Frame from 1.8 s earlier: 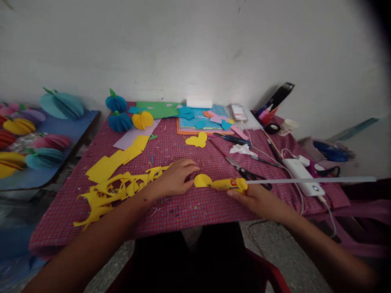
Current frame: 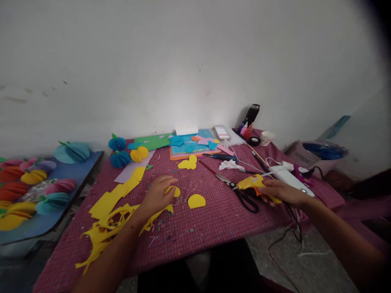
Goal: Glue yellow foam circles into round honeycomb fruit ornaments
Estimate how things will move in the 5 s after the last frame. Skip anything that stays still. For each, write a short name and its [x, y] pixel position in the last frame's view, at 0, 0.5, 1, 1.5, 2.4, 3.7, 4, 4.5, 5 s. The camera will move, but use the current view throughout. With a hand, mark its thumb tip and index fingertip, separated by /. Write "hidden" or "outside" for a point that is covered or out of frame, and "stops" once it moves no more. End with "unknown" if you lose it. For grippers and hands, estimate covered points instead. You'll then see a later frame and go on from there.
rounded yellow foam cutout: [193, 160] [193, 160] [193, 160] [192, 157] [185, 166] [189, 161] stops
left hand: [173, 187]/[178, 182] [170, 194]/[172, 186] [169, 191]/[169, 193] [167, 182]/[169, 183] [165, 183]/[170, 177] [151, 168]/[149, 165] [149, 167]/[149, 168] [148, 162]/[148, 165] [169, 167]/[167, 171]

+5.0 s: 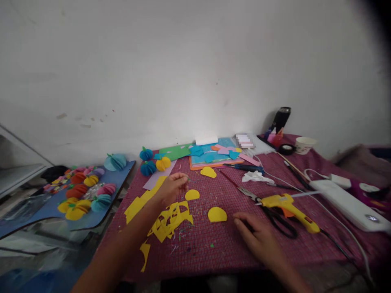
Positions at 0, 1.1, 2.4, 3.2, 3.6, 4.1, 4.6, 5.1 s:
small green foam stem: [187, 177] [217, 235] [215, 251] [214, 242] [211, 219] stops
left hand: [188, 177]/[186, 180] [219, 238]/[217, 233] [212, 253]/[215, 257] [209, 240]/[209, 245] [209, 220]/[208, 224] stops
right hand: [237, 220]/[232, 219] [219, 240]/[220, 249] [218, 251]/[218, 257] [222, 246]/[220, 251] [234, 236]/[231, 240] [232, 238]/[230, 242] [232, 239]/[230, 242] [225, 229]/[216, 221]

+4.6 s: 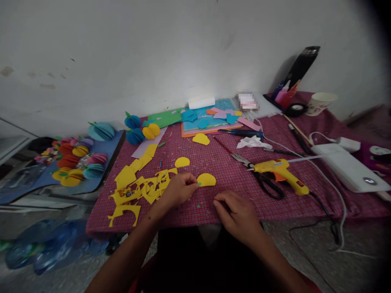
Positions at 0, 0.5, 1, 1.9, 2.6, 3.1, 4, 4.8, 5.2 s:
yellow hot glue gun: [279, 168] [279, 168] [279, 168] [294, 158] [224, 177] [224, 176] [219, 180] [223, 179] [233, 179]
right hand: [217, 203]/[215, 205] [212, 194]/[204, 187] [264, 183]/[258, 176] [292, 173]/[297, 174] [222, 191]/[227, 193] [223, 191]/[221, 189] [219, 191]/[214, 188] [224, 191]/[226, 194] [232, 191]/[238, 194]

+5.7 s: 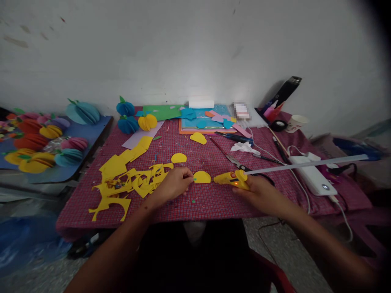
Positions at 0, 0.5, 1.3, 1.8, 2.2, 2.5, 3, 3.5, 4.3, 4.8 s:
yellow hot glue gun: [233, 178] [229, 171] [219, 177] [218, 177] [217, 176] [218, 176] [215, 175] stops
right hand: [234, 188]/[230, 186] [226, 183]/[222, 181] [220, 188]/[216, 187] [219, 187]/[215, 185] [218, 186]/[215, 185] [219, 185]/[215, 184] [217, 184]/[214, 185] [215, 185]/[211, 184] stops

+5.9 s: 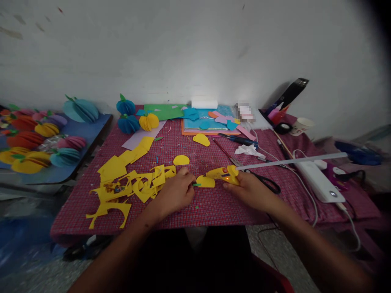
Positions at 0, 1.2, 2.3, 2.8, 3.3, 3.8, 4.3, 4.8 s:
yellow hot glue gun: [225, 173] [236, 179] [280, 175] [286, 181] [281, 182] [277, 183] stops
yellow foam half circle: [181, 160] [181, 160] [181, 160] [181, 160] [181, 160] [183, 156] [207, 183] [207, 177]
left hand: [191, 186]/[196, 186] [192, 186]/[196, 185] [191, 186]/[196, 185] [186, 190]/[191, 195] [171, 161]/[173, 160] [183, 159]/[179, 162] [205, 190]/[204, 186] [197, 179]/[199, 171]
right hand: [224, 184]/[218, 180] [236, 189]/[232, 188] [273, 185]/[276, 194] [287, 184]/[293, 197] unknown

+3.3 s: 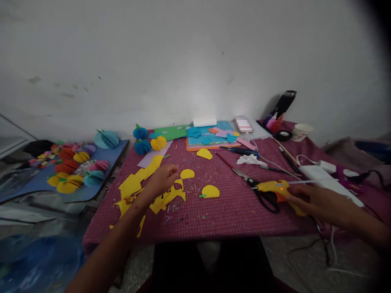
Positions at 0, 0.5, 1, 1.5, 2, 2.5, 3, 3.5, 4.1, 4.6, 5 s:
yellow foam half circle: [187, 173] [187, 169] [208, 192] [210, 187] [210, 189] stops
left hand: [178, 175]/[179, 174] [188, 172]/[184, 175] [207, 198]/[206, 195] [200, 189]/[202, 182] [199, 196]/[207, 189] [202, 198]/[207, 191] [203, 199]/[209, 195] [203, 198]/[209, 196] [206, 198]/[209, 196] stops

